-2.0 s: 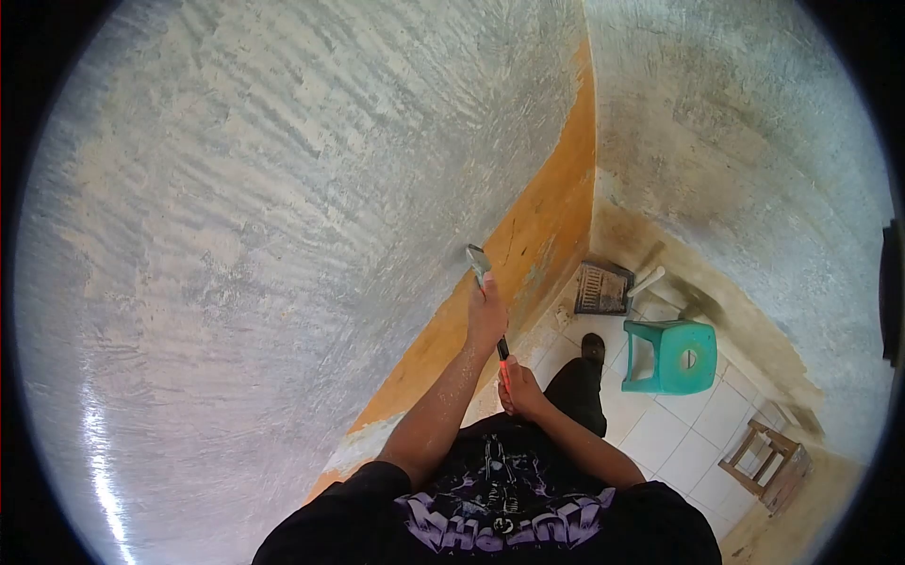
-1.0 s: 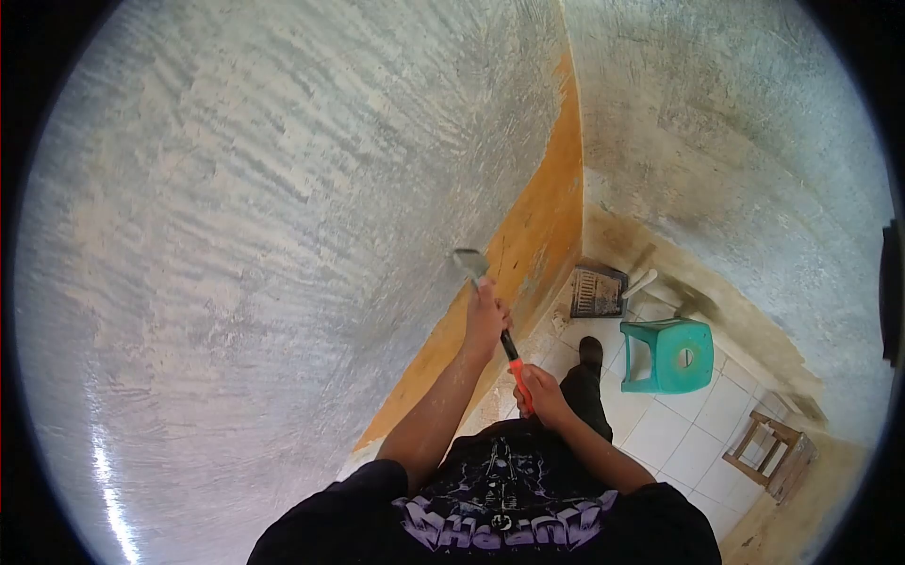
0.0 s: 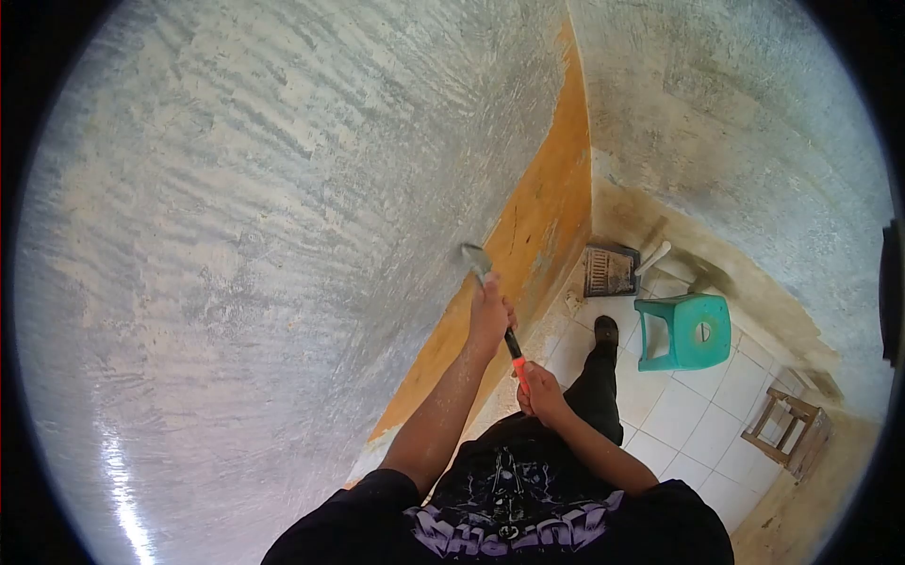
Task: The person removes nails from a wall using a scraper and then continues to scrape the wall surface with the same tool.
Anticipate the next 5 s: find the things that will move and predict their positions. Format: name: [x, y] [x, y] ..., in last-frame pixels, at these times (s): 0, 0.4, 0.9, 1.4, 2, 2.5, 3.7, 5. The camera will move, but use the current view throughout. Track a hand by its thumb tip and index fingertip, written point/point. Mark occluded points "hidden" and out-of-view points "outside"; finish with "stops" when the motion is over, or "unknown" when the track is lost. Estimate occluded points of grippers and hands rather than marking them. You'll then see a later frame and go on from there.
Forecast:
long scraper with orange and black handle: [505, 323] [513, 310] [519, 297] [519, 302] [525, 294] [522, 295] [538, 268] [551, 249]
left hand: [489, 271]/[501, 278] [497, 257]/[508, 264] [504, 244]/[516, 251] [503, 245]/[516, 252] [507, 242]/[520, 251] [502, 241]/[518, 249] [520, 216]/[534, 228] [535, 193]/[549, 208]
right hand: [528, 363]/[513, 378] [533, 350]/[518, 365] [539, 340]/[523, 354] [541, 340]/[525, 356] [548, 335]/[534, 353] [544, 341]/[536, 338] [560, 314]/[544, 315] [577, 288]/[559, 296]

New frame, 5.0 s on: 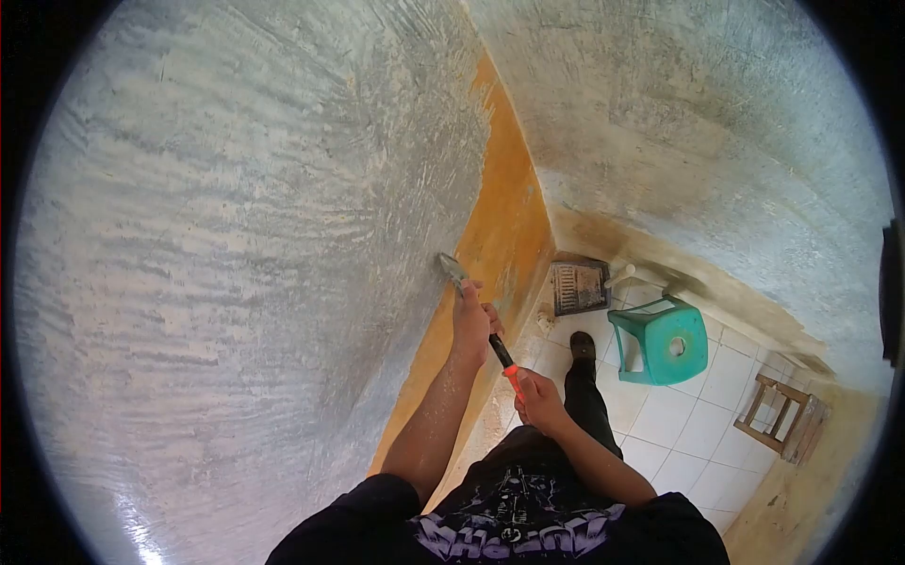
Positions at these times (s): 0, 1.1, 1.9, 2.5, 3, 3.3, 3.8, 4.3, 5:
long scraper with orange and black handle: [491, 332] [510, 288] [499, 347] [472, 372] [477, 369] [484, 345] [488, 332] [498, 296] [485, 334]
left hand: [466, 277]/[485, 286] [483, 236]/[500, 246] [466, 299]/[492, 301] [439, 327]/[464, 329] [442, 323]/[464, 329] [450, 299]/[472, 306] [456, 283]/[477, 292] [469, 240]/[490, 250] [456, 285]/[481, 290]
right hand: [520, 369]/[506, 373] [539, 332]/[523, 341] [524, 392]/[515, 385] [497, 409]/[490, 401] [504, 405]/[494, 399] [514, 383]/[501, 380] [515, 372]/[500, 373] [523, 341]/[507, 345] [514, 377]/[501, 375]

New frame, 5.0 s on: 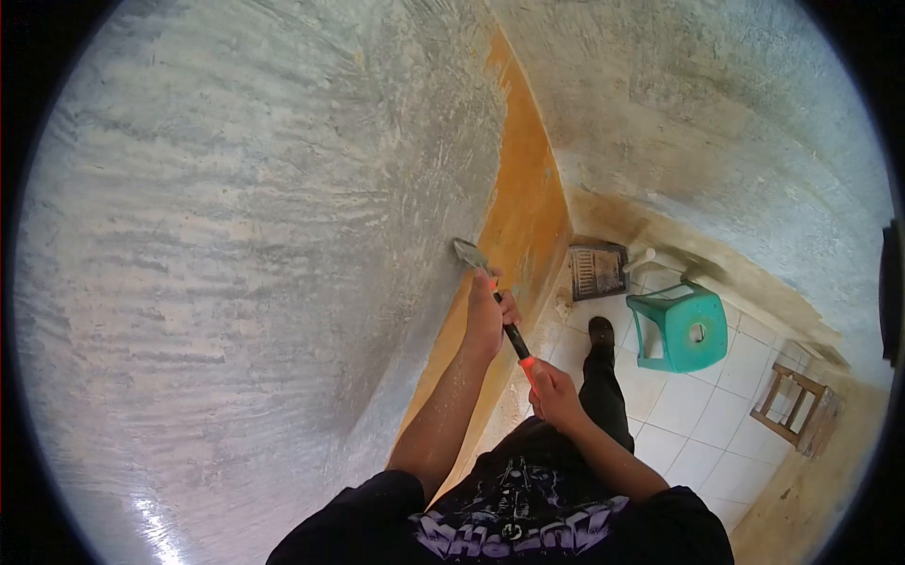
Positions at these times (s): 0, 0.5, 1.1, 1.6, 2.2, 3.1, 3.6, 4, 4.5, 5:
long scraper with orange and black handle: [506, 321] [507, 314] [515, 295] [523, 278] [534, 259] [530, 275] [541, 249] [543, 236] stops
left hand: [476, 270]/[502, 275] [479, 264]/[504, 269] [487, 241]/[513, 248] [494, 224]/[518, 231] [500, 208]/[522, 215] [493, 227]/[519, 233] [504, 198]/[527, 206] [504, 185]/[529, 192] [504, 192]/[527, 197] [498, 190]/[525, 195]
right hand: [536, 365]/[523, 363] [537, 359]/[523, 368] [545, 341]/[530, 342] [551, 320]/[533, 325] [563, 303]/[547, 312] [562, 318]/[544, 327] [568, 292]/[551, 301] [572, 278]/[554, 287] [573, 287]/[557, 297] [573, 285]/[554, 299]

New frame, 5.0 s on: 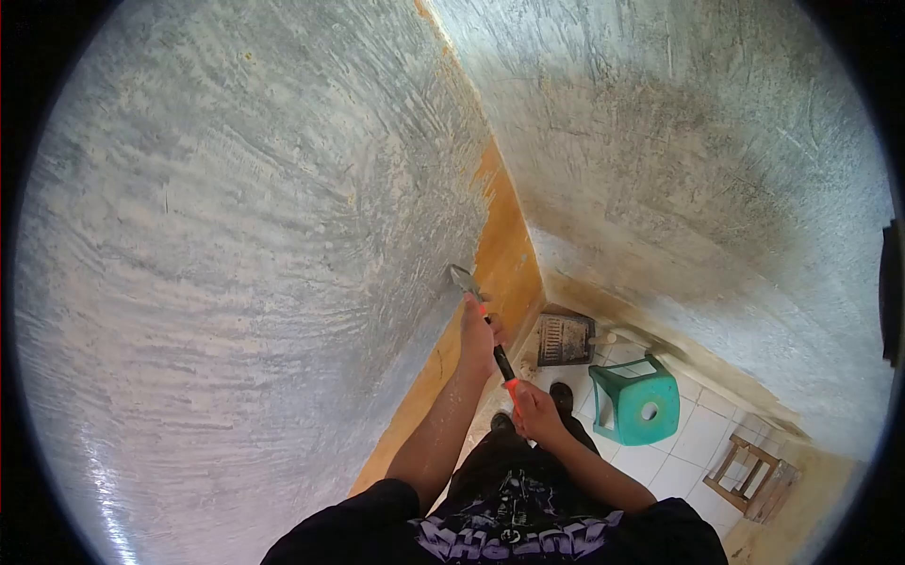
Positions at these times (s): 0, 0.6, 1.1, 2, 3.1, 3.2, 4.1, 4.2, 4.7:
long scraper with orange and black handle: [496, 343] [509, 316] [498, 343] [519, 319] [516, 310] [509, 319] [513, 304] stops
left hand: [467, 295]/[491, 300] [481, 264]/[504, 271] [469, 293]/[494, 300] [482, 269]/[508, 274] [485, 256]/[510, 266] [479, 267]/[505, 276] [487, 249]/[509, 257] [481, 262]/[502, 269] [482, 253]/[503, 259]
right hand: [519, 385]/[503, 392] [528, 362]/[512, 367] [524, 382]/[508, 388] [543, 360]/[534, 371] [538, 353]/[522, 363] [535, 359]/[519, 370] [536, 346]/[517, 355] [532, 360]/[515, 369] [528, 356]/[512, 363]

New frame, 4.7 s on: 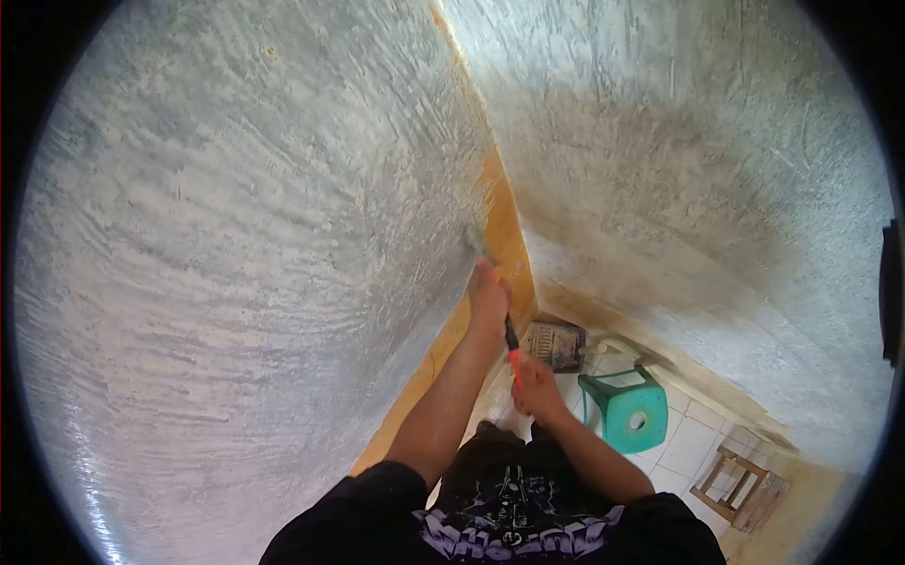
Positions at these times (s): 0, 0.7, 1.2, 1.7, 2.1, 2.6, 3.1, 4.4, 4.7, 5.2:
long scraper with orange and black handle: [505, 312] [507, 335] [507, 334] stops
left hand: [480, 259]/[499, 266] [484, 279]/[504, 288] [510, 281]/[502, 285] [512, 270]/[507, 275] [507, 265]/[502, 267] [508, 261]/[510, 274] [501, 268]/[508, 288] [501, 261]/[501, 269] stops
right hand: [521, 361]/[505, 367] [532, 374]/[506, 384] [527, 366]/[506, 389] [533, 357]/[519, 384] stops

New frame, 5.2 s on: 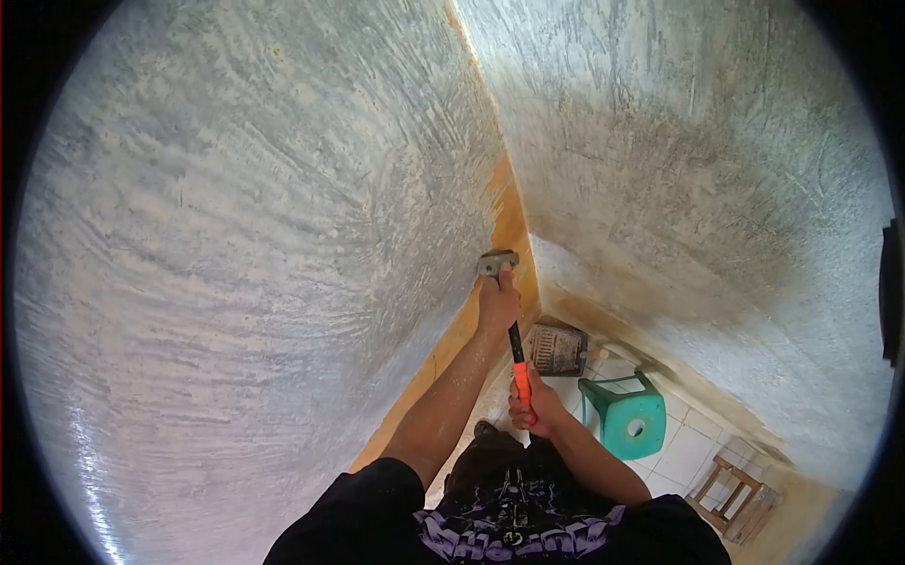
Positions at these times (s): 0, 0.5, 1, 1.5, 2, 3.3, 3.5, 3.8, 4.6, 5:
long scraper with orange and black handle: [513, 335] [520, 325] [518, 315] [506, 366] [485, 384] [475, 368] [480, 362] [483, 361] [480, 362] [495, 355]
left hand: [507, 265]/[510, 276] [511, 256]/[516, 264] [511, 249]/[518, 255] [488, 320]/[500, 327] [469, 336]/[487, 340] [469, 319]/[479, 331] [472, 313]/[483, 325] [474, 312]/[484, 323] [469, 312]/[482, 319] [478, 307]/[492, 313]
right hand: [534, 361]/[518, 393] [537, 357]/[520, 388] [535, 348]/[519, 380] [523, 411]/[524, 418] [485, 421]/[487, 416] [484, 403]/[477, 421] [489, 396]/[482, 414] [491, 394]/[486, 413] [485, 410]/[486, 402] [509, 402]/[508, 391]

